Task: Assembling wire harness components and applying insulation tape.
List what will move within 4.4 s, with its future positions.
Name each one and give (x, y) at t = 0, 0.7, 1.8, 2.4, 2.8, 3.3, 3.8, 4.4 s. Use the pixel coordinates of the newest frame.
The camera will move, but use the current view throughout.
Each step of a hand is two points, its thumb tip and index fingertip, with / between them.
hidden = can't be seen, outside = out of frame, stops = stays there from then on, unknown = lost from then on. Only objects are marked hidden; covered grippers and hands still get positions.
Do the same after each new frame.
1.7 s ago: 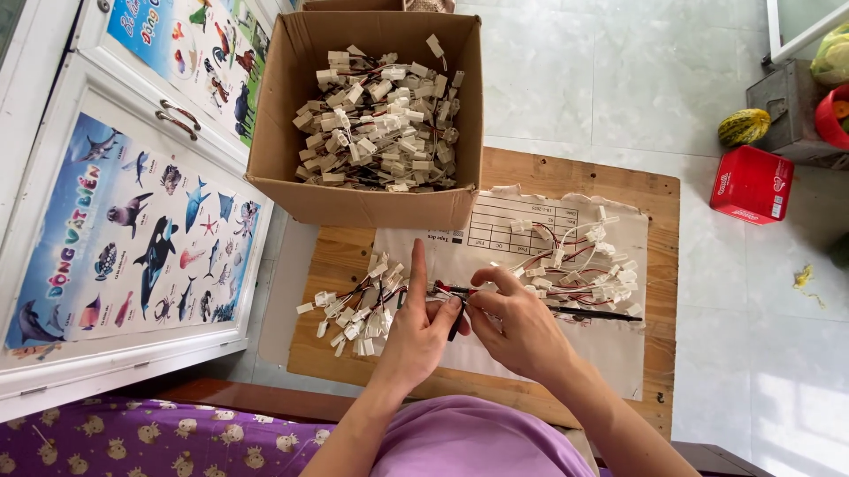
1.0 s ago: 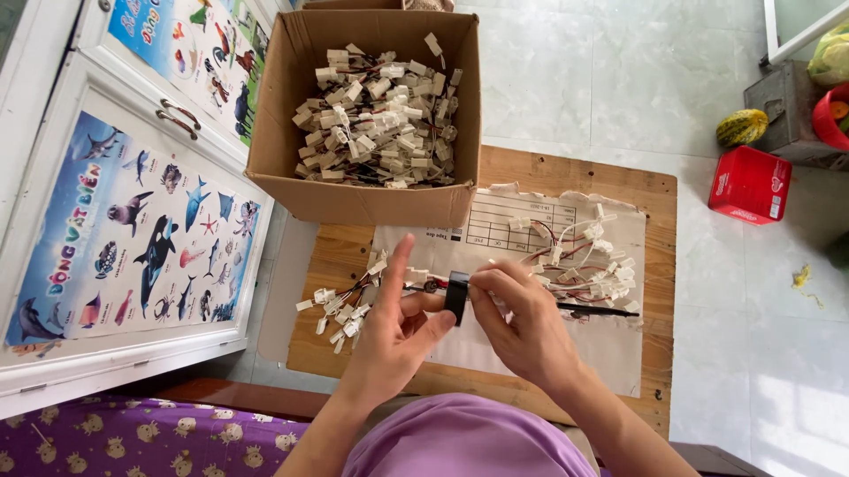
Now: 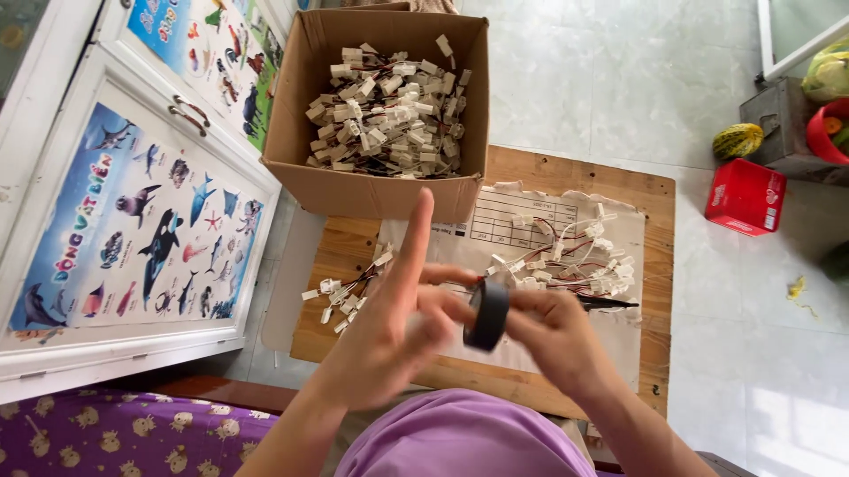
black insulation tape roll: (487, 314) (460, 298) hidden (426, 285) (425, 277) (354, 260) (410, 270) (401, 252)
wire harness with white connectors: (496, 294) (457, 304) (467, 310) (469, 307) (459, 297) (380, 275) hidden hidden
wire harness with white connectors: hidden hidden hidden hidden hidden (512, 307) (436, 273) (441, 263)
left hand: (435, 329)/(420, 194) (447, 315)/(371, 237) (459, 317)/(465, 315) (445, 293)/(436, 270) (452, 286)/(434, 259) (385, 267)/(355, 245) (441, 278)/(416, 256) (430, 254)/(404, 233)
right hand: (493, 309)/(477, 306) (476, 317)/(464, 295) (475, 312)/(474, 298) (474, 312)/(472, 299) (460, 304)/(442, 311) (525, 331)/(506, 320) (449, 291)/(444, 272) (464, 271)/(472, 269)

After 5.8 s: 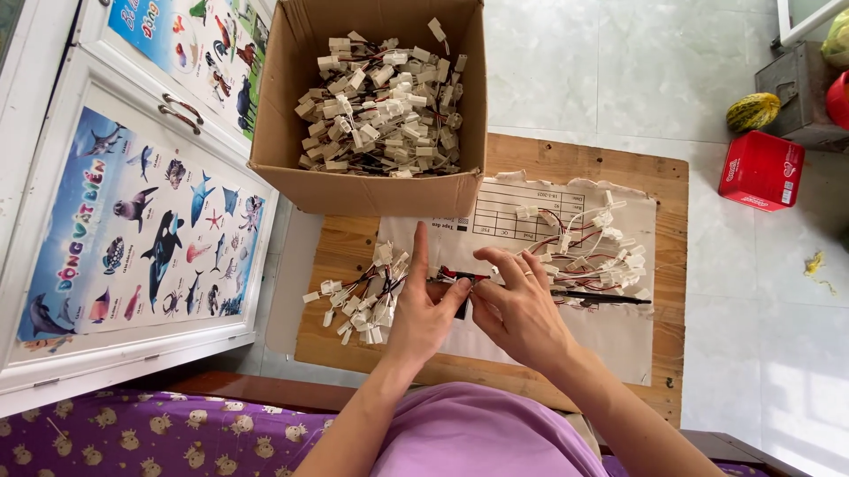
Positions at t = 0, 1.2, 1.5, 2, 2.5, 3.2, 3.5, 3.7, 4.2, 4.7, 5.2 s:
black insulation tape roll: (460, 301) (493, 290) (478, 283) (480, 308) (449, 330) (460, 375) (449, 330) (451, 275) (438, 265) (358, 266) (432, 257)
wire harness with white connectors: (463, 282) (481, 278) (473, 310) (478, 288) (468, 315) (496, 341) (489, 304) (480, 326) (476, 310) (386, 284) hidden
wire harness with white connectors: hidden hidden hidden hidden hidden hidden hidden (553, 228) (553, 228) (548, 224) (462, 269)
left hand: (467, 283)/(417, 223) (478, 308)/(441, 210) (452, 308)/(419, 208) (478, 341)/(404, 232) (465, 328)/(472, 281) (473, 334)/(483, 344) (444, 301)/(458, 304) (467, 292)/(461, 258) (474, 283)/(448, 244) (390, 280)/(349, 248) (469, 270)/(437, 233)
right hand: (478, 305)/(475, 297) (500, 300)/(489, 296) (499, 324)/(488, 335) (513, 309)/(498, 322) (478, 321)/(471, 298) (495, 344)/(485, 333) (494, 309)/(487, 295) (485, 330)/(475, 315) (471, 324)/(463, 308) (564, 244)/(541, 239) (475, 283)/(472, 271)

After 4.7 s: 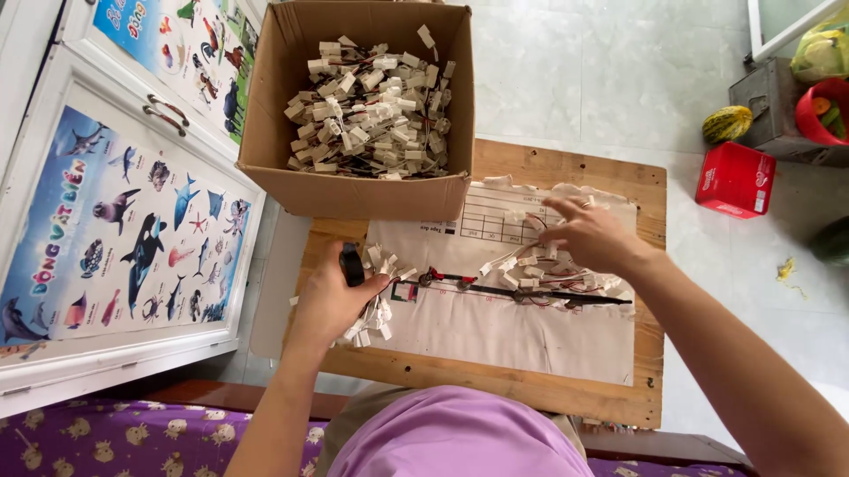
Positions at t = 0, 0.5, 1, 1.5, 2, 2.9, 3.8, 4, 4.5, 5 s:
black insulation tape roll: (352, 264) (427, 255) (386, 262) (453, 309) (453, 306) (451, 305) (454, 301) (452, 303) (455, 300) (457, 284)
wire harness with white connectors: (541, 225) (459, 265) (439, 277) (453, 281) (456, 282) (457, 283) (459, 280) (459, 280) (460, 281) (452, 312)
left hand: (384, 278)/(343, 245) (464, 268)/(433, 231) (419, 269)/(390, 242) (455, 299)/(402, 232) (455, 295)/(409, 227) (456, 310)/(417, 236) (450, 291)/(399, 228) (453, 284)/(399, 226) (461, 280)/(405, 228) (412, 222)/(416, 171)
right hand: (555, 246)/(534, 241) (469, 282)/(467, 270) (457, 282)/(461, 279) (473, 295)/(465, 285) (474, 296)/(470, 288) (467, 299)/(468, 293) (473, 295)/(470, 290) (477, 297)/(469, 290) (473, 291)/(468, 283) (472, 333)/(466, 331)

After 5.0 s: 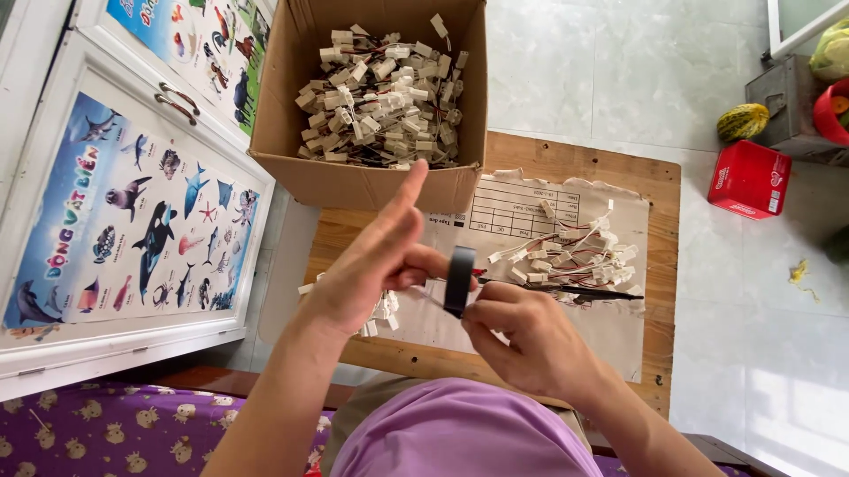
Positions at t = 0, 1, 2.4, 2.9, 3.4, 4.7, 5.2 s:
black insulation tape roll: (459, 281) (452, 311) (419, 297) (421, 261) (363, 248) (397, 257) (414, 279)
wire harness with white connectors: (454, 309) (453, 283) (471, 289) (460, 286) (377, 267) hidden hidden
wire harness with white connectors: hidden hidden hidden hidden hidden (434, 267) (456, 279)
left hand: (413, 218)/(418, 168) (439, 323)/(389, 230) (415, 281)/(413, 266) (449, 273)/(426, 245) (388, 252)/(368, 233) (426, 262)/(401, 240) (409, 283)/(412, 265)
right hand: (474, 330)/(468, 329) (479, 301)/(465, 305) (472, 290)/(462, 282) (464, 303)/(457, 297) (539, 238)/(516, 224) (448, 267)/(443, 259) (471, 292)/(468, 287)

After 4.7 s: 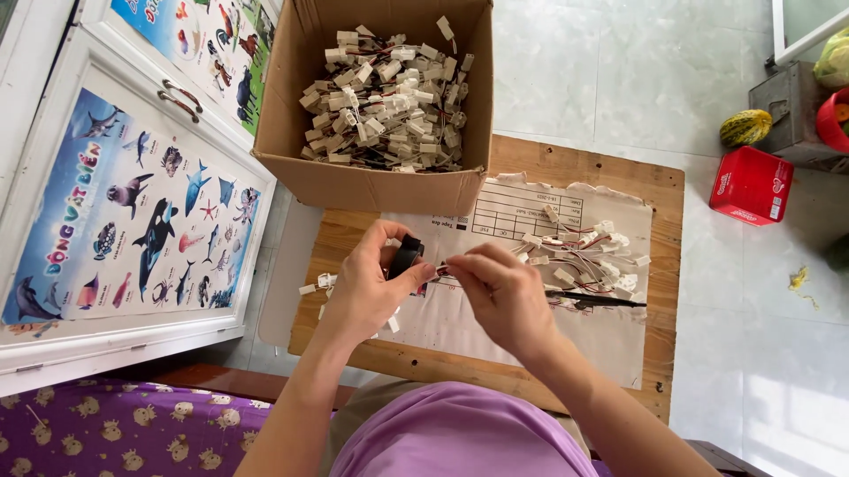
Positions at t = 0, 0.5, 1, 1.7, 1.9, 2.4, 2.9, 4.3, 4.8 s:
black insulation tape roll: (405, 258) (422, 281) (462, 300) (466, 292) (468, 271) (487, 292) (476, 294) hidden (444, 296)
wire harness with white connectors: (442, 269) (464, 282) (465, 282) (462, 274) (476, 278) (498, 287) (462, 319) (468, 309) (484, 290)
left hand: (435, 264)/(409, 241) (417, 285)/(420, 267) (464, 292)/(417, 228) (443, 284)/(403, 227) (431, 251)/(415, 206) (472, 278)/(451, 206) (406, 235)/(440, 239) (451, 309)/(452, 316) (452, 298)/(459, 295)
right hand: (456, 270)/(451, 262) (478, 296)/(475, 290) (483, 296)/(475, 296) (487, 288)/(485, 275) (489, 297)/(481, 284) (495, 301)/(484, 293) (487, 332)/(485, 342) (476, 314)/(469, 300) (492, 290)/(482, 284)

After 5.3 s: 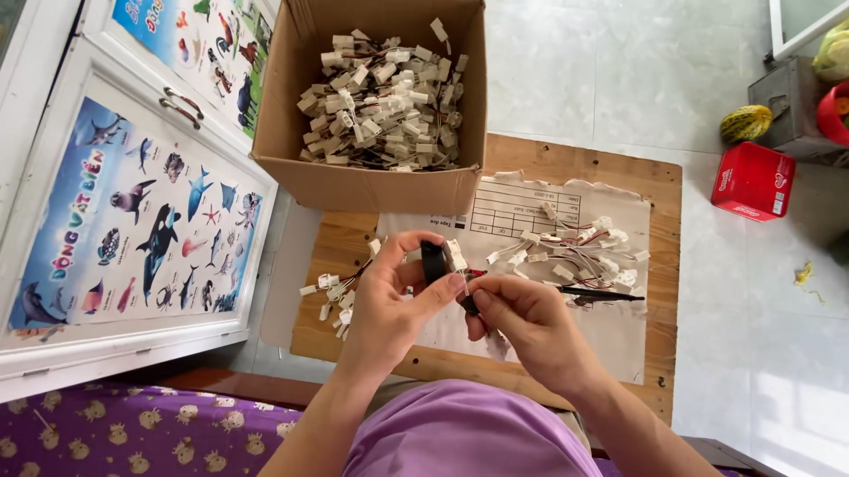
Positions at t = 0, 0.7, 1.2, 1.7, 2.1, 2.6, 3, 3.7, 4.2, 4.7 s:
black insulation tape roll: (435, 265) (432, 259) (362, 259) (400, 257) (464, 245) (404, 260) (446, 306) (458, 301) (463, 300) (466, 290)
wire harness with white connectors: (470, 299) (467, 290) (389, 283) hidden hidden hidden hidden hidden hidden hidden
wire harness with white connectors: hidden hidden (560, 222) (573, 209) (503, 253) (447, 274) (456, 281) (461, 278) (467, 278) (465, 312)
left hand: (460, 279)/(442, 245) (465, 270)/(441, 238) (393, 267)/(364, 240) (430, 261)/(406, 238) (502, 262)/(469, 226) (431, 265)/(409, 242) (448, 310)/(411, 234) (462, 289)/(420, 223) (460, 274)/(414, 222) (461, 245)/(435, 161)
right hand: (482, 299)/(463, 295) (464, 306)/(459, 306) (548, 224)/(557, 224) (561, 214)/(565, 213) (534, 257)/(521, 243) (458, 280)/(464, 282) (473, 294)/(473, 285) (474, 296)/(473, 290) (475, 290)/(473, 282) (475, 320)/(469, 317)

